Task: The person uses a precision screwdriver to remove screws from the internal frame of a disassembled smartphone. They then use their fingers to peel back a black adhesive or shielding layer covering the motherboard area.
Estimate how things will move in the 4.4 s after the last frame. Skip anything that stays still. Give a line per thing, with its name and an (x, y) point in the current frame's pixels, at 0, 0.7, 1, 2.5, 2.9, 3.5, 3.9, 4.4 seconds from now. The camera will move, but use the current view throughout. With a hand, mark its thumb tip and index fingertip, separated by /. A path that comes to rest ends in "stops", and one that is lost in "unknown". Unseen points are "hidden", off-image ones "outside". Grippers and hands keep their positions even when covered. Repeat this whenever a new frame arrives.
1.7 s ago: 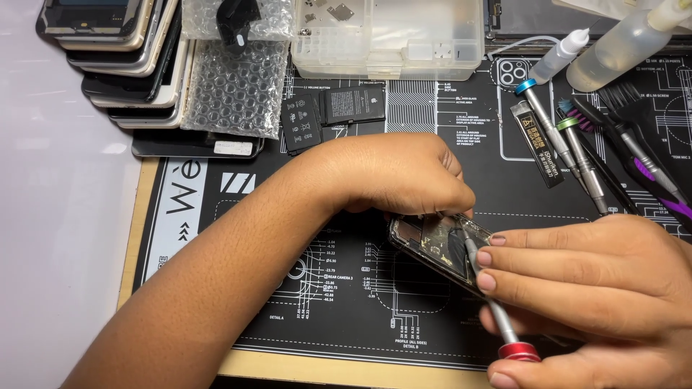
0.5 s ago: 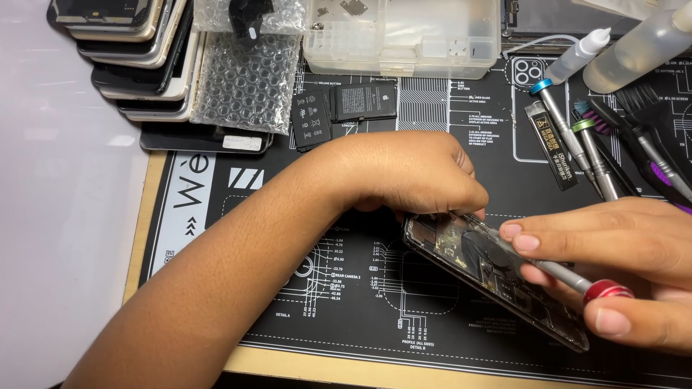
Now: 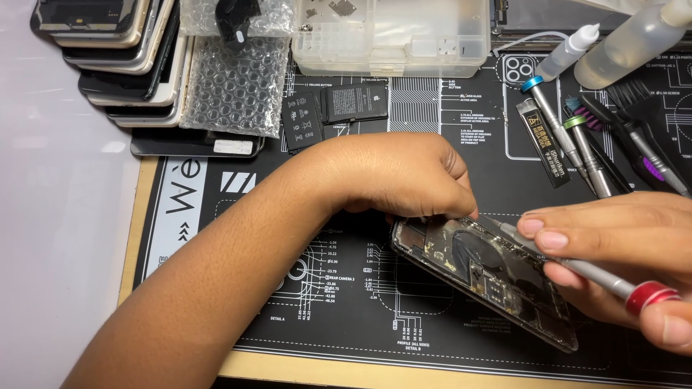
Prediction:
opened smartphone chassis: (483, 279) (459, 279) (471, 263) (548, 201) (526, 187) (510, 191) (506, 187) (503, 186)
silver precision screwdriver with red cap: (589, 271) (651, 199) (567, 175) (605, 163) (635, 154) (599, 165) (574, 170) (551, 173)
left hand: (461, 215)/(452, 228) (468, 218)/(488, 225) (472, 205)/(491, 198) (586, 307)/(568, 141) (554, 205)/(556, 143) (552, 196)/(566, 152) (549, 184)/(544, 175) (554, 173)/(503, 183)
right hand: (621, 290)/(548, 240) (588, 212)/(678, 138) (538, 184)/(540, 122) (557, 167)/(549, 180) (583, 150)/(562, 157) (543, 167)/(560, 137) (525, 179)/(560, 159) (524, 179)/(542, 170)

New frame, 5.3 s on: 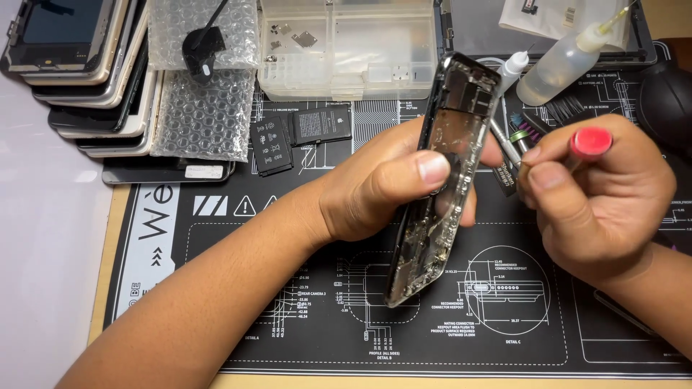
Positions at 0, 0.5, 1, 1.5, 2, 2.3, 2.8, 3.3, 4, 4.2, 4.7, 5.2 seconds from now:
opened smartphone chassis: (444, 182) (463, 179) (464, 183) (435, 228) (434, 275) (429, 275) (421, 271) (406, 260) (391, 257) stops
silver precision screwdriver with red cap: (582, 155) (567, 139) (571, 143) (548, 141) (490, 195) (485, 217) (501, 221) (569, 169) (412, 261) (396, 257) (385, 253) (381, 249)
left hand: (443, 164)/(496, 160) (479, 234)/(469, 117) (474, 256)/(459, 120) (414, 151)/(430, 161) (378, 239)/(378, 241) (369, 237)/(372, 243) (342, 232)/(357, 243) (347, 249)/(331, 235) (325, 234)/(315, 247) (325, 233)/(315, 248) (336, 248)/(318, 256) (332, 240)/(321, 252)
right hand: (538, 162)/(540, 160) (503, 159)/(544, 171) (499, 157)/(550, 184) (477, 182)/(543, 187) (445, 237)/(514, 218) (437, 241)/(490, 240) (457, 211)/(490, 224) (554, 171)/(530, 156) (438, 300)/(422, 243) (445, 314)/(406, 252) (427, 313)/(396, 248) (425, 311)/(393, 247)

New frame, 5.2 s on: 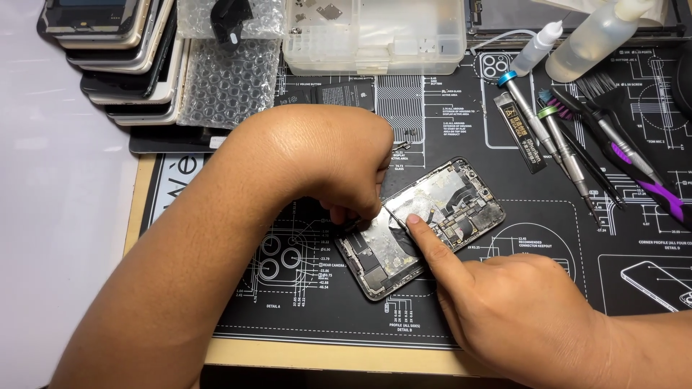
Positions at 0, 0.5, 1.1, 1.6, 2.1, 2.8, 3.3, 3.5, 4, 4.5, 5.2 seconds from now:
left hand: (357, 210)/(346, 222) (362, 217)/(344, 226) (357, 204)/(345, 222) (361, 208)/(345, 220) (359, 217)/(348, 220) (348, 203)/(353, 218) (354, 196)/(340, 212) (354, 199)/(342, 217) (357, 212)/(341, 222) (371, 198)/(345, 219) (341, 190)/(326, 219)
right hand: (447, 287)/(416, 223) (445, 285)/(415, 222) (440, 264)/(416, 218) (434, 266)/(412, 227) (438, 266)/(416, 225) (454, 268)/(428, 227) (451, 270)/(427, 227) (450, 271)/(426, 228) (452, 268)/(425, 225) (455, 267)/(427, 223) (450, 274)/(426, 229)

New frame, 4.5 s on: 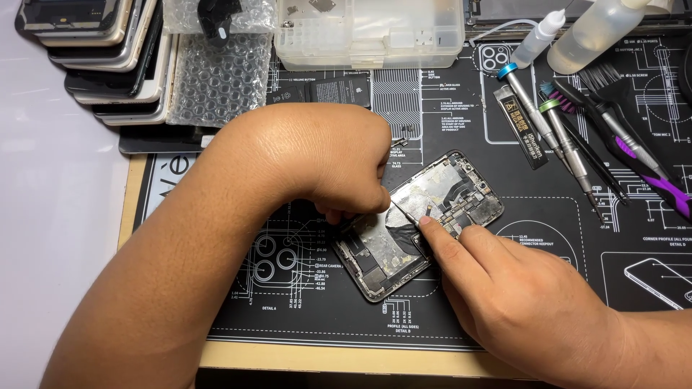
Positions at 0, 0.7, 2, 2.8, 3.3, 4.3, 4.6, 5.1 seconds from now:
silver precision screwdriver with red cap: (412, 219) (411, 225) (412, 222) (413, 222) (414, 221) (432, 209) stops
left hand: (368, 199)/(341, 220) (336, 190)/(321, 221) (346, 200)/(330, 222) (353, 191)/(338, 222) (372, 206)/(344, 216) (385, 217)/(371, 202) (381, 215)/(348, 205) (372, 182)/(367, 180)
right hand: (455, 267)/(426, 223) (450, 275)/(425, 229) (451, 273)/(427, 228) (456, 270)/(427, 225) (457, 271)/(427, 224) (467, 252)/(444, 209) stops

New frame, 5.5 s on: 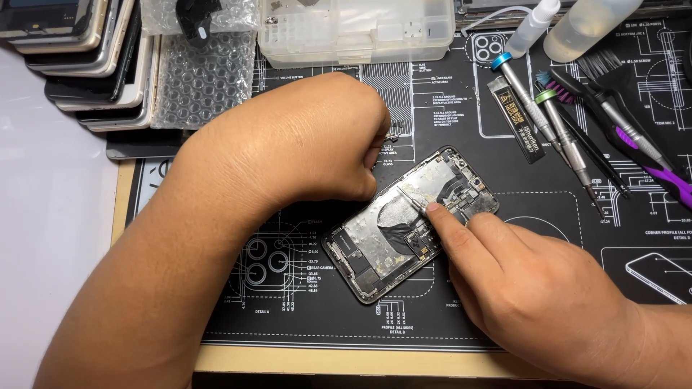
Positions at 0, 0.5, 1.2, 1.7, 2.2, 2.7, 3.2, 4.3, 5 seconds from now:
opened smartphone chassis: (411, 225) (411, 225) (411, 225) (412, 227) (416, 226) (444, 213) (449, 216) stops
silver precision screwdriver with red cap: (419, 206) (415, 214) (447, 163) (501, 145) (679, 109) (512, 114) (564, 115) (524, 124) (518, 125)
left hand: (352, 178)/(352, 180) (347, 184)/(349, 190) (356, 167)/(345, 183) (346, 193)/(330, 207) (375, 212)/(372, 208) (402, 189)/(415, 181) (485, 118)/(478, 110) (427, 130)/(427, 129) (431, 132)/(429, 136)
right hand: (457, 257)/(433, 209) (458, 262)/(430, 215) (467, 219)/(456, 162) (482, 148)/(497, 165) (638, 87)/(586, 95) (499, 116)/(479, 121) (497, 117)/(489, 101) (482, 124)/(494, 153) (480, 126)/(500, 159)

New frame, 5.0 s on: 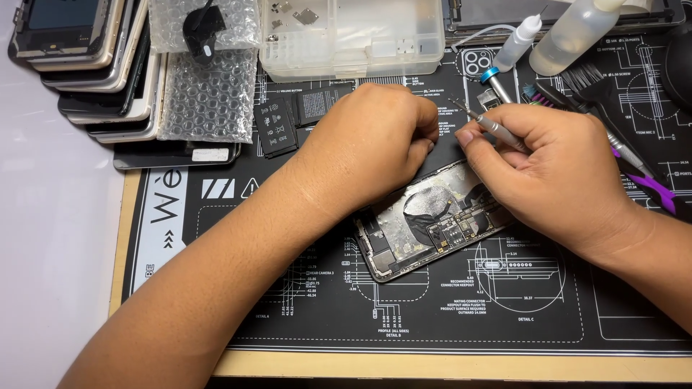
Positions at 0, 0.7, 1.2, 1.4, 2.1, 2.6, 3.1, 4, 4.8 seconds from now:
silver precision screwdriver with red cap: (503, 133) (505, 132) (505, 132) (505, 132) (519, 128) (513, 134) (511, 148) (554, 103) (530, 114)
left hand: (423, 140)/(421, 144) (382, 108)/(398, 114) (320, 156)/(309, 165) (323, 142)/(316, 156) (399, 153)/(386, 157) (449, 158)/(433, 162) (454, 167)/(440, 167) (464, 167)/(459, 166) (441, 188)/(434, 176)
right hand: (468, 134)/(487, 165) (468, 131)/(502, 169) (471, 133)/(493, 167) (471, 132)/(496, 168) (472, 129)/(470, 138) (487, 160)/(459, 162) (465, 185)/(463, 192) (515, 102)/(499, 111) (501, 119)/(485, 126)

